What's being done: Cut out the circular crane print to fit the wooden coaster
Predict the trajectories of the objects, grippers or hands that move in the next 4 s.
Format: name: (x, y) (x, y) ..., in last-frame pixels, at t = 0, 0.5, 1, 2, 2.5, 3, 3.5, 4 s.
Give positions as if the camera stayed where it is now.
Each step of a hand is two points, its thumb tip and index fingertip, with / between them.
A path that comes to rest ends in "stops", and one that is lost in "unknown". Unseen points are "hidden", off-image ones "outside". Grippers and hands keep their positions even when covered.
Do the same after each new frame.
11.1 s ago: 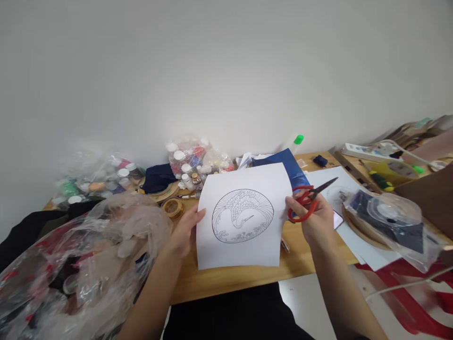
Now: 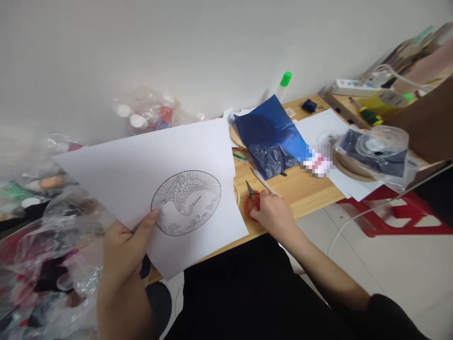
white paper with circular crane print: (180, 194) (199, 196) (213, 200) (227, 226) (230, 221) (232, 217) (235, 213) (232, 215)
red-handled scissors: (252, 199) (286, 183) (272, 171) (308, 200) (306, 203) (303, 207) (301, 210) (289, 210)
large clear plastic bag of craft supplies: (53, 264) (53, 264) (53, 264) (53, 264) (5, 316) (11, 301) (54, 249) (63, 231)
left hand: (156, 206)/(151, 203) (169, 205)/(167, 197) (189, 202)/(187, 197) (196, 256)/(193, 228) (131, 265)/(108, 251) (80, 264)/(12, 274) (75, 237)/(69, 241) (78, 210)/(67, 214)
right hand: (259, 207)/(260, 205) (275, 187)/(275, 190) (253, 176)/(260, 180) (280, 202)/(288, 203) unknown

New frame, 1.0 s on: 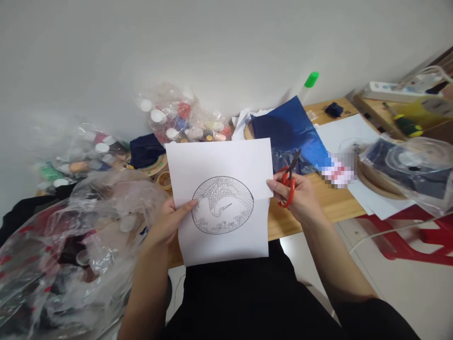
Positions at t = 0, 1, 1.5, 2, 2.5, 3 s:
white paper with circular crane print: (222, 200) (233, 228) (237, 224) (240, 219) (243, 216) (239, 217)
red-handled scissors: (289, 179) (327, 215) (323, 218) (320, 221) (317, 224) (304, 223)
large clear plastic bag of craft supplies: (81, 246) (81, 246) (35, 283) (40, 271) (77, 229) (84, 213)
left hand: (198, 200)/(196, 193) (201, 253)/(199, 225) (140, 252)/(121, 237) (97, 244)/(42, 245) (94, 219)/(89, 222) (99, 195)/(89, 197)
right hand: (266, 181)/(272, 185) (292, 211)/(301, 213) unknown

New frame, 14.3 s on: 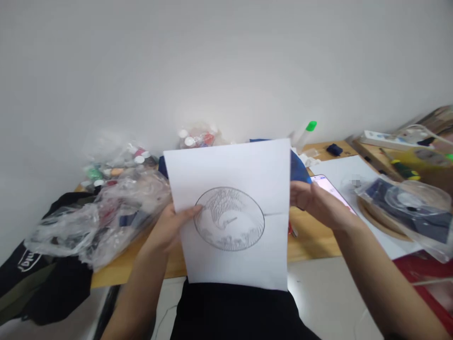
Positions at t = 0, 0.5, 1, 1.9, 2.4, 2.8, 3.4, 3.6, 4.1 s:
white paper with circular crane print: (231, 215) (223, 214) (223, 209) (202, 203) (209, 203) (213, 204) (215, 207) stops
red-handled scissors: (291, 229) (291, 229) (291, 229) (287, 221) (270, 233) stops
left hand: (202, 206)/(200, 197) (206, 205)/(204, 201) (201, 222)/(202, 216) (183, 218)/(182, 213) (188, 221)/(187, 217) (192, 223)/(191, 216) (192, 226)/(191, 219) (192, 227)/(191, 220) (191, 230)/(189, 219)
right hand: (303, 182)/(278, 196) (256, 204)/(259, 207) (259, 204)/(258, 204) (272, 226)/(273, 220) (251, 229)/(262, 240) (250, 230)/(268, 242) (251, 232)/(271, 244) (252, 230)/(270, 244) (251, 226)/(272, 244)

